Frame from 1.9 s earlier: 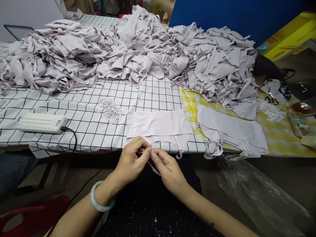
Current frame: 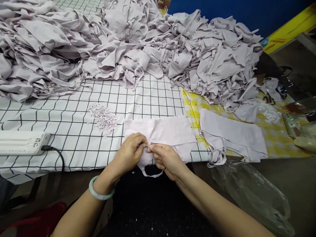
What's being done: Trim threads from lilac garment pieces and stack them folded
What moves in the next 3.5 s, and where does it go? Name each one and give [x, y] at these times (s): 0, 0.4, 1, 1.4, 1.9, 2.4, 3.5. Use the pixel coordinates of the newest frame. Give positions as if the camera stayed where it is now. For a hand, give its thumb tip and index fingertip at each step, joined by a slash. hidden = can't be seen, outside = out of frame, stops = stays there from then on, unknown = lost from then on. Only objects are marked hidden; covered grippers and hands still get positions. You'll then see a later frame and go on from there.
lilac camisole top with straps: [160, 135] [160, 136] [156, 138] [168, 139] [249, 141] [221, 130] [228, 132]
left hand: [145, 144]/[148, 147] [145, 144]/[150, 146] [131, 124]/[127, 119] [139, 126]/[134, 127] [235, 118]/[232, 110] [214, 107]/[218, 101] [231, 133]/[228, 121]
right hand: [149, 145]/[150, 151] [158, 158]/[152, 166] [189, 122]/[191, 121] [223, 133]/[226, 132] outside [270, 126]/[272, 121] [240, 170]/[237, 169]

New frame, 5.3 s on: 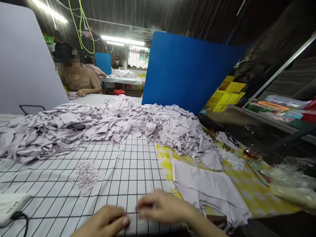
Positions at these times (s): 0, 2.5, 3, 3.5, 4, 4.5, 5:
lilac camisole top with straps: hidden outside [119, 209] [122, 203] [120, 208] [135, 185] [144, 173]
bunch of crumpled lilac garments: hidden [148, 137] [148, 137] [148, 137] [149, 127] [147, 134] hidden
left hand: [134, 204]/[135, 209] [102, 205]/[105, 197] [141, 189]/[141, 189] [135, 154]/[132, 155] [125, 190]/[122, 181] [126, 150]/[123, 152] [134, 163]/[142, 162]
right hand: [144, 207]/[138, 209] outside [146, 177]/[143, 180] [151, 146]/[150, 147] [153, 119]/[154, 112] [145, 172]/[142, 166] [147, 171]/[150, 170]

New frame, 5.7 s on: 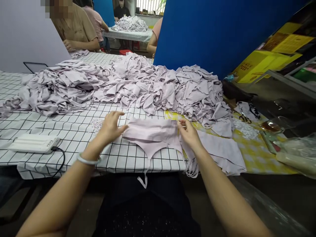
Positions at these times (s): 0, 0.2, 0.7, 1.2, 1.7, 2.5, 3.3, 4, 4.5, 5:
lilac camisole top with straps: [152, 135] [152, 135] [152, 133] [152, 134] [146, 143] [147, 140] [148, 138] [149, 139] [147, 135] [149, 137]
left hand: [129, 129]/[128, 120] [140, 140]/[131, 125] [141, 137]/[131, 121] [124, 133]/[126, 126] [124, 130]/[123, 123] [127, 128]/[126, 121] [167, 160]/[177, 160] [181, 162]/[184, 159] [187, 151]/[188, 152] [180, 150]/[178, 151]
right hand: [179, 124]/[178, 124] [172, 143]/[172, 135] [172, 137]/[170, 134] [183, 136]/[180, 135] [165, 130]/[169, 132] [166, 135]/[165, 126] [173, 176]/[174, 172] [208, 154]/[202, 156] [192, 144]/[183, 148] [180, 149]/[179, 158]

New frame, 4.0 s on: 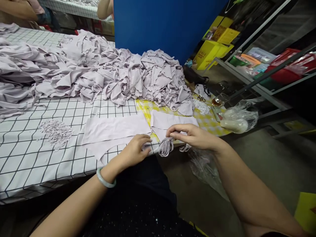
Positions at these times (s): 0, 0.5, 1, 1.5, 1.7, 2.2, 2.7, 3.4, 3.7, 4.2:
lilac camisole top with straps: [116, 132] [113, 128] [116, 130] [116, 129] [116, 128] [116, 127] [116, 127] [123, 132] [118, 135] [104, 138]
left hand: [152, 147]/[155, 143] [154, 135]/[156, 136] [148, 136]/[147, 137] [129, 135]/[133, 135] [129, 132]/[132, 134] [130, 131]/[131, 133] [128, 130]/[134, 130] [120, 126]/[124, 120] [95, 160]/[103, 156] [98, 166]/[101, 166]
right hand: [170, 134]/[166, 137] [157, 128]/[151, 133] [147, 135]/[149, 143] [138, 138]/[137, 141] [134, 135]/[133, 137] [135, 131]/[134, 133] [131, 132]/[130, 135] [152, 164]/[151, 162] [112, 178]/[113, 176] [95, 164]/[90, 160]

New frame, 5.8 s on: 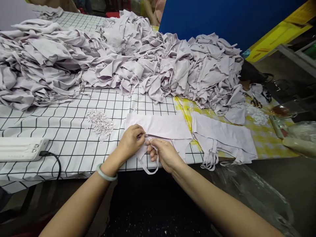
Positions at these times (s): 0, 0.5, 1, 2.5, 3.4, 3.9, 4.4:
lilac camisole top with straps: [159, 130] [158, 129] [158, 129] [160, 133] [157, 131] [157, 131] [286, 182]
left hand: [143, 135]/[146, 137] [143, 135]/[146, 138] [144, 135]/[146, 139] [142, 132]/[146, 124] [128, 121]/[125, 121] [138, 120]/[132, 113] [209, 151]/[181, 123]
right hand: [149, 141]/[147, 143] [149, 136]/[147, 138] [147, 137]/[146, 140] [154, 155]/[152, 155] [182, 119]/[182, 120] [182, 116]/[182, 116] [300, 153]/[297, 149]

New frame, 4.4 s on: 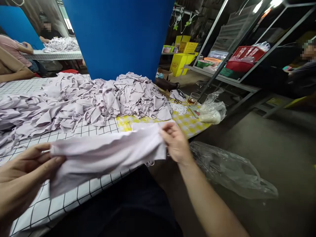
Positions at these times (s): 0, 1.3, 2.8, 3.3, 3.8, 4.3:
lilac camisole top with straps: [109, 157] [159, 134] [155, 136] stops
lilac camisole top with straps: hidden hidden [90, 122] [58, 155] [72, 178] [78, 175]
left hand: [76, 157]/[71, 145] [153, 137]/[153, 130] [94, 135]/[94, 129] [70, 159]/[72, 159] [70, 163]/[72, 159] [58, 160]/[58, 164]
right hand: [158, 133]/[162, 130] [151, 152]/[155, 154] [104, 129]/[101, 128] [71, 142]/[76, 149] [104, 145]/[99, 143] [109, 159]/[106, 158]

